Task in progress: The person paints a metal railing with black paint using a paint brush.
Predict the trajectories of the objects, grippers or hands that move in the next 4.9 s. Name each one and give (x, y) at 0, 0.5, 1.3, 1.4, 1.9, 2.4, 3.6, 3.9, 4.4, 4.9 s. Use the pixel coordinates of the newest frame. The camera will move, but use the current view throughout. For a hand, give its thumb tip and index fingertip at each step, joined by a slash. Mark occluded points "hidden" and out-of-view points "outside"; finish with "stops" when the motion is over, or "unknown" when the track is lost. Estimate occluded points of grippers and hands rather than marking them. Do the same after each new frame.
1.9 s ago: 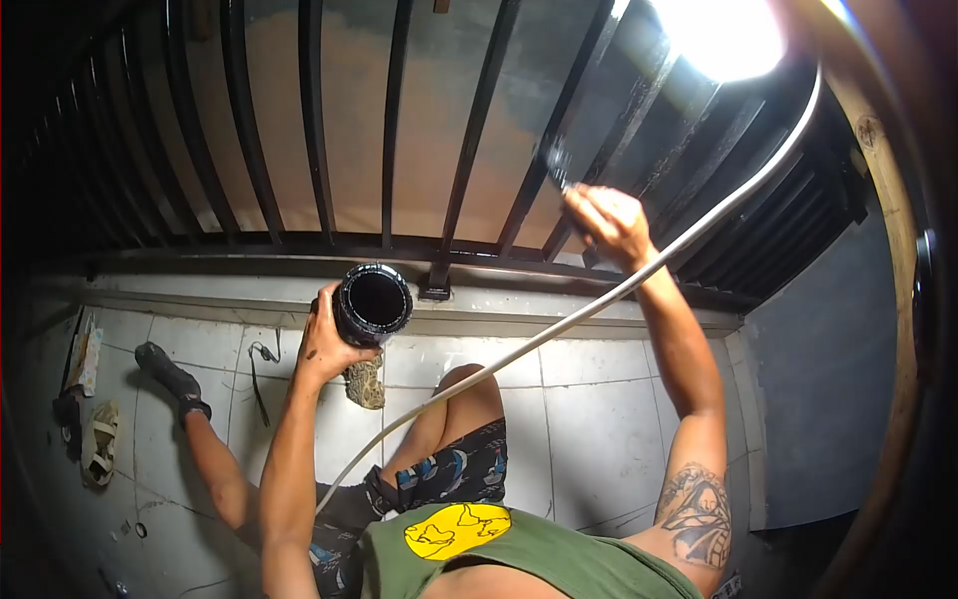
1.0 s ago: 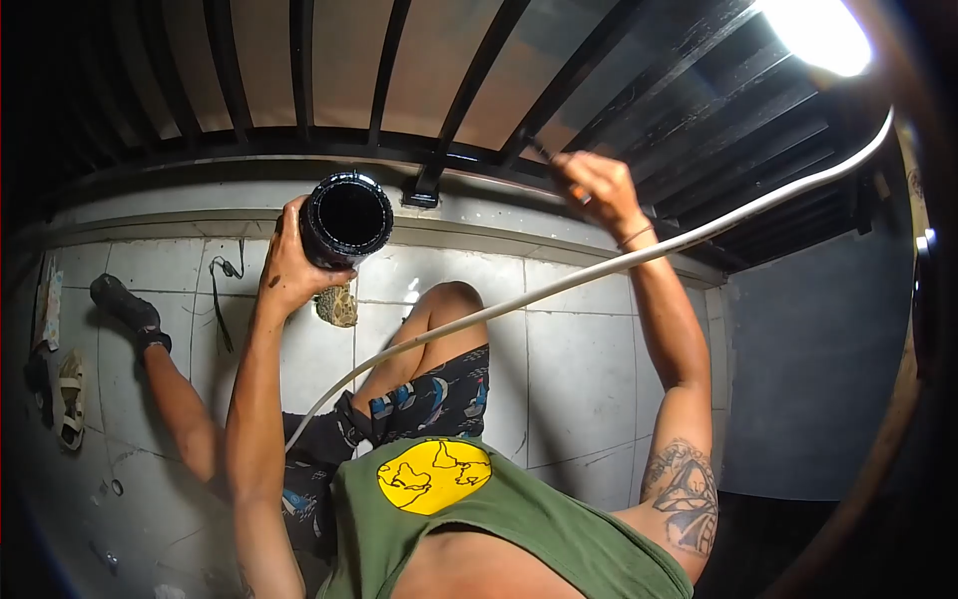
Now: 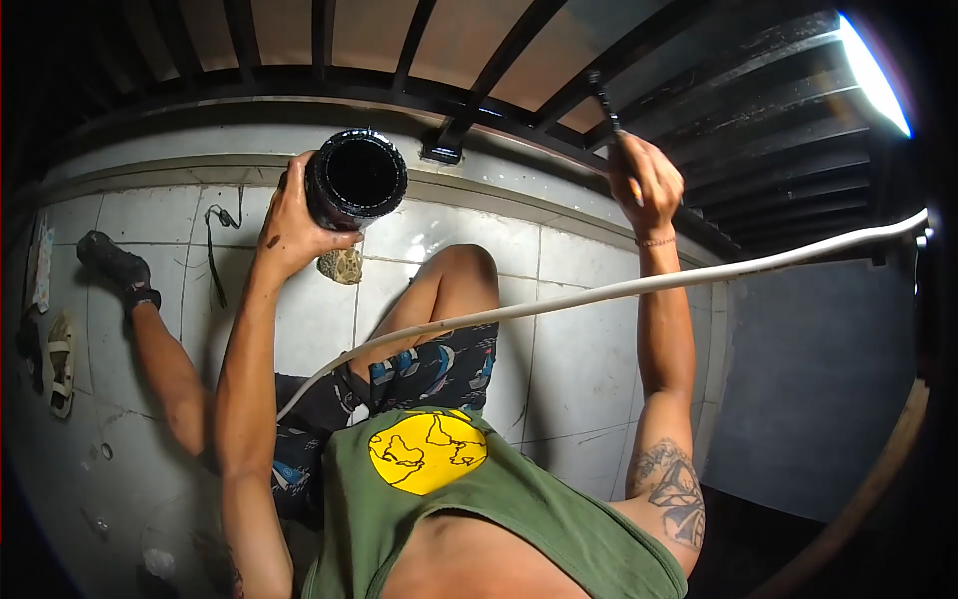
can of black paint: (355, 180) (353, 181) (337, 173) (339, 175) (342, 176) (335, 179) (225, 211) (209, 218) (201, 213) (205, 207)
paint brush: (612, 120) (581, 50) (565, 21) outside hidden hidden hidden hidden hidden hidden
left hand: (352, 233)/(320, 151) (350, 231)/(317, 148) (337, 226)/(305, 153) (341, 224)/(308, 150) (344, 229)/(315, 156) (341, 232)/(311, 158) (261, 261)/(194, 199) (243, 267)/(176, 205) (234, 266)/(168, 200) (235, 257)/(171, 192)
right hand: (613, 150)/(620, 134) (571, 46)/(589, 52) (553, 25)/(573, 30) outside unknown

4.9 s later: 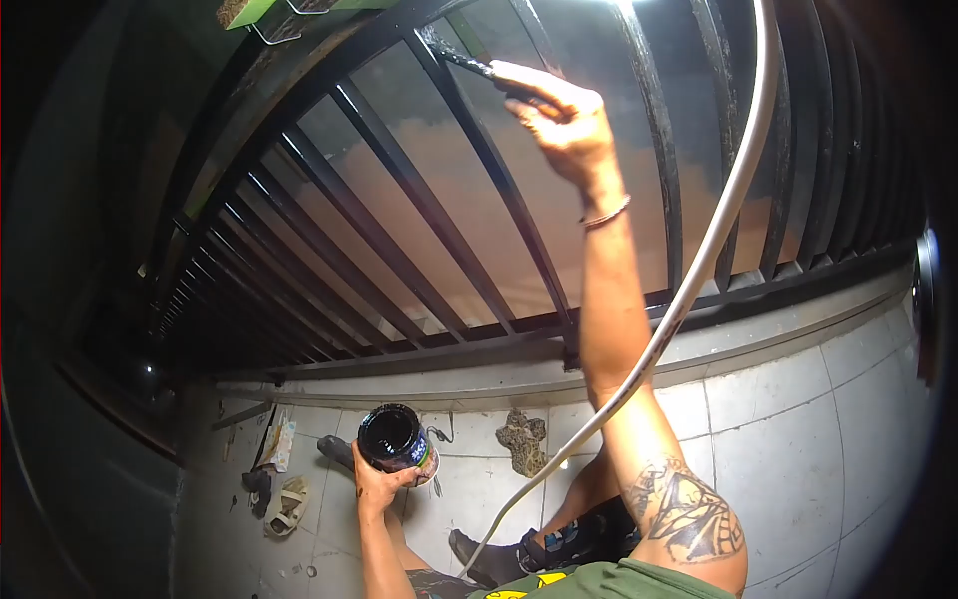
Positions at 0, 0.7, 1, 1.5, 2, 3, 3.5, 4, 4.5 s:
can of black paint: (398, 443) (403, 439) (418, 428) (436, 420) (438, 418) (443, 418) (445, 416) (442, 414) (436, 416)
paint brush: (482, 69) (548, 112) (540, 175) (559, 222) (584, 277) (581, 269) (585, 300) (576, 236) (538, 195)
left hand: (420, 471)/(376, 435) (427, 466)/(384, 428) (442, 459)/(397, 419) (461, 452)/(416, 408) (461, 452)/(417, 407) (466, 451)/(423, 406) (466, 451)/(424, 405) (463, 449)/(422, 401) (459, 448)/(416, 405)
right hand: (507, 103)/(499, 73) (590, 126)/(572, 104) (568, 184)/(551, 168) (585, 233)/(573, 216) (596, 277)/(588, 267) (624, 270)/(614, 271) (605, 270)/(603, 289) (606, 232)/(596, 236) (555, 157)/(555, 177)

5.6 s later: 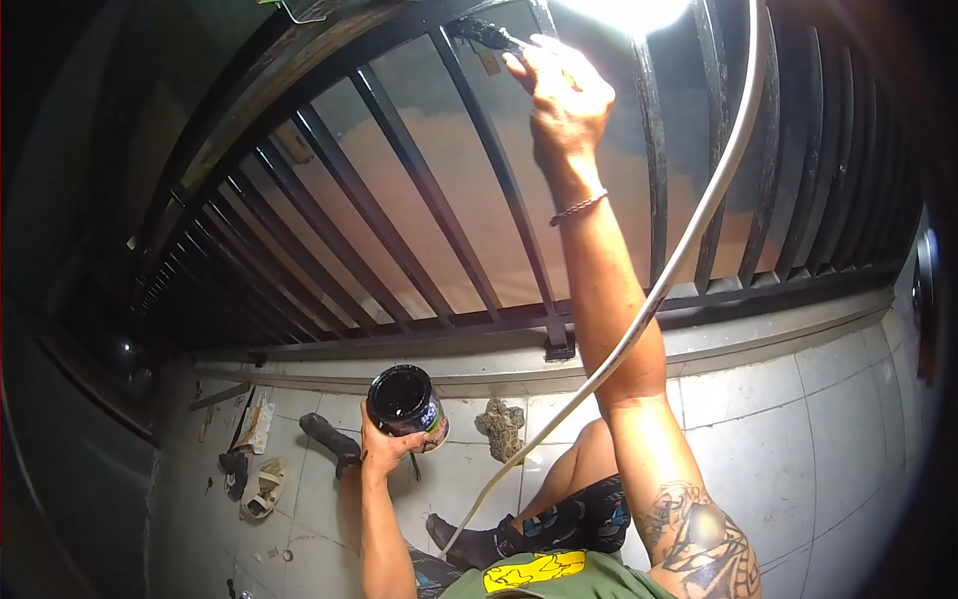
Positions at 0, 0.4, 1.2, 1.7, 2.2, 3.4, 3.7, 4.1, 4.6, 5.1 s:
paint brush: (506, 43) (514, 60) (509, 80) (519, 74) (541, 107) (505, 62) (520, 51) (474, 91) (404, 94) (419, 86)
right hand: (523, 54)/(522, 43) (553, 86)/(548, 71) (510, 111)/(514, 83) (527, 94)/(528, 68) (556, 132)/(562, 109) (514, 80)/(518, 57) (523, 70)/(531, 49) (498, 123)/(499, 100) (411, 108)/(420, 88) (428, 107)/(435, 88)

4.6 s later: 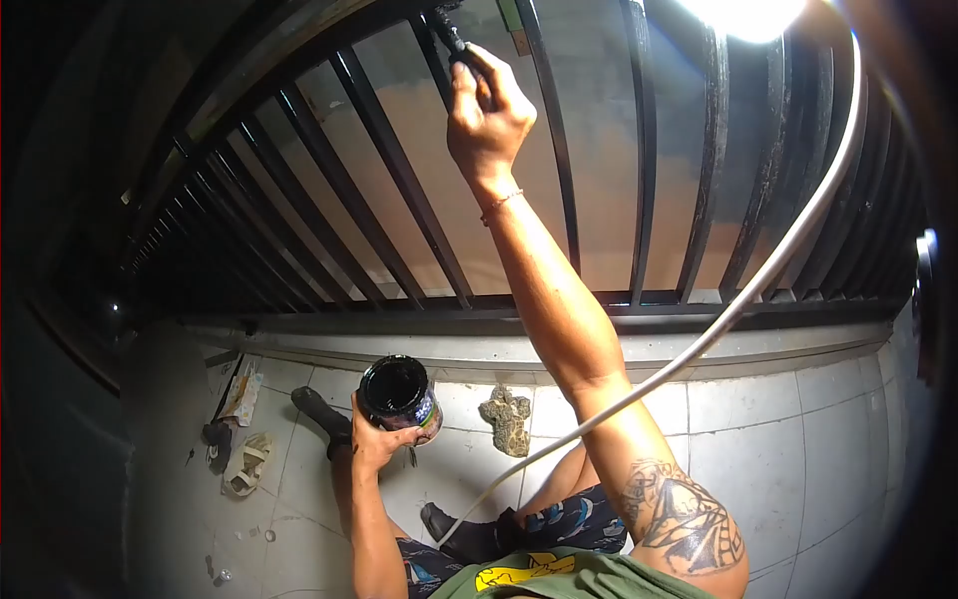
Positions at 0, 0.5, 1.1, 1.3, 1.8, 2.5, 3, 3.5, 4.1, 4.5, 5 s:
can of black paint: (400, 397) (400, 398) (400, 394) (414, 382) (456, 337) (431, 331) (424, 322) (423, 316) (433, 321) (435, 321) (429, 313)
paint brush: (458, 49) (478, 43) (477, 51) (477, 168) (477, 317) (438, 325) (474, 265) (492, 267) (490, 292) (491, 289) (487, 304)
left hand: (423, 432)/(380, 390) (425, 431)/(380, 387) (425, 430)/(380, 384) (439, 415)/(394, 371) (481, 381)/(422, 317) (457, 370)/(390, 309) (454, 364)/(381, 307) (454, 356)/(386, 307) (465, 371)/(408, 309) (464, 371)/(405, 306) (456, 355)/(399, 302)
right hand: (464, 66)/(477, 46) (485, 67)/(495, 48) (483, 69)/(489, 55) (510, 184)/(506, 170) (486, 329)/(472, 319) (451, 334)/(439, 322) (511, 254)/(506, 234) (509, 258)/(506, 247) (503, 306)/(501, 287) (507, 301)/(506, 284) (505, 313)/(503, 298)

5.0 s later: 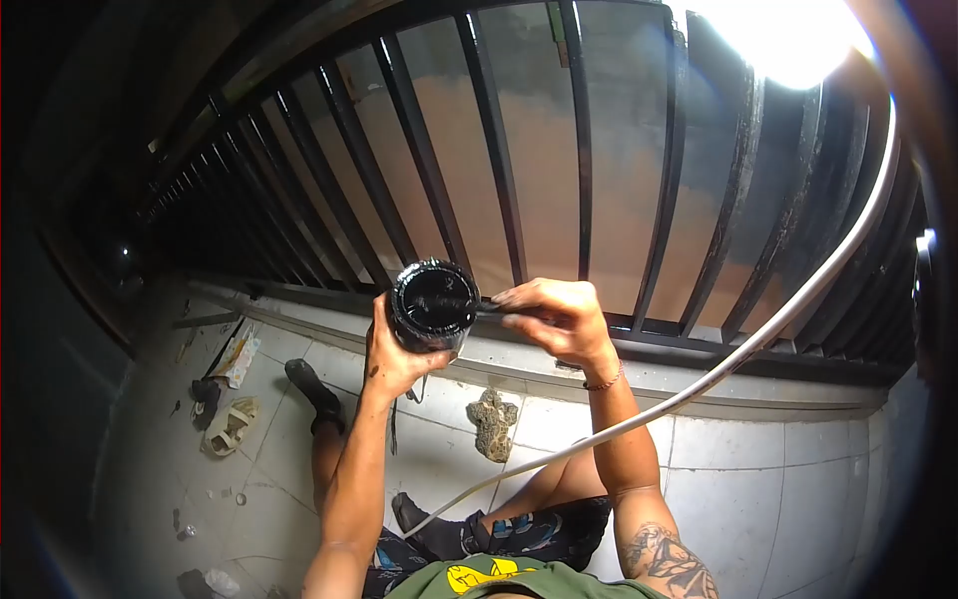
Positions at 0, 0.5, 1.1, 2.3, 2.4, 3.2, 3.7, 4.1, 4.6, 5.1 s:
can of black paint: (434, 307) (443, 311) (451, 306) (547, 350) (534, 349) (501, 353) (473, 356) (464, 359) (407, 357) (400, 365)
paint brush: (491, 307) (511, 279) (554, 208) (767, 254) (788, 213) (769, 210) (723, 329) (680, 245) (500, 29) (645, 17)
left hand: (453, 353)/(406, 292) (461, 358)/(415, 293) (474, 352)/(423, 291) (546, 396)/(517, 323) (536, 395)/(504, 323) (507, 396)/(474, 334) (484, 397)/(451, 339) (478, 402)/(437, 343) (427, 394)/(383, 348) (422, 403)/(381, 354)
right hand: (507, 319)/(507, 304) (533, 296)/(537, 278) (590, 232)/(597, 213) (773, 303)/(783, 289) (786, 268)/(794, 255) (773, 262)/(769, 239) (732, 351)/(736, 339) (715, 292)/(713, 268) (520, 40)/(525, 25) (654, 52)/(653, 36)

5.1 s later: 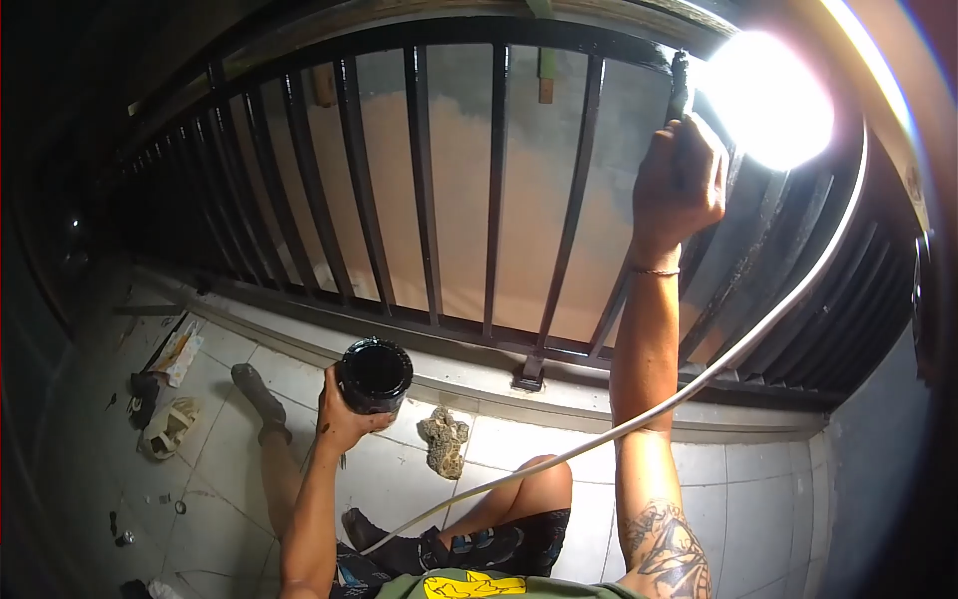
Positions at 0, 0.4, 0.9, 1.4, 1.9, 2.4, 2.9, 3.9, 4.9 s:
can of black paint: (373, 379) (358, 381) (358, 383) (349, 385) (358, 387) (353, 383) (346, 386) (298, 402) (273, 411)
paint brush: (680, 97) (682, 86) (668, 83) (547, 80) (568, 107) (574, 104) (480, 131) (497, 103) (483, 107)
left hand: (395, 418)/(352, 366) (379, 417)/(337, 372) (380, 419)/(338, 374) (372, 420)/(330, 373) (379, 423)/(336, 377) (371, 419)/(332, 373) (367, 420)/(327, 376) (317, 433)/(272, 391) (295, 439)/(248, 403)
right hand: (677, 127)/(682, 115) (650, 105)/(661, 95) (653, 105)/(663, 95) (544, 106)/(548, 89) (571, 132)/(583, 111) (581, 136)/(591, 112) (476, 164)/(491, 136) (514, 139)/(502, 131) (491, 144)/(481, 130)

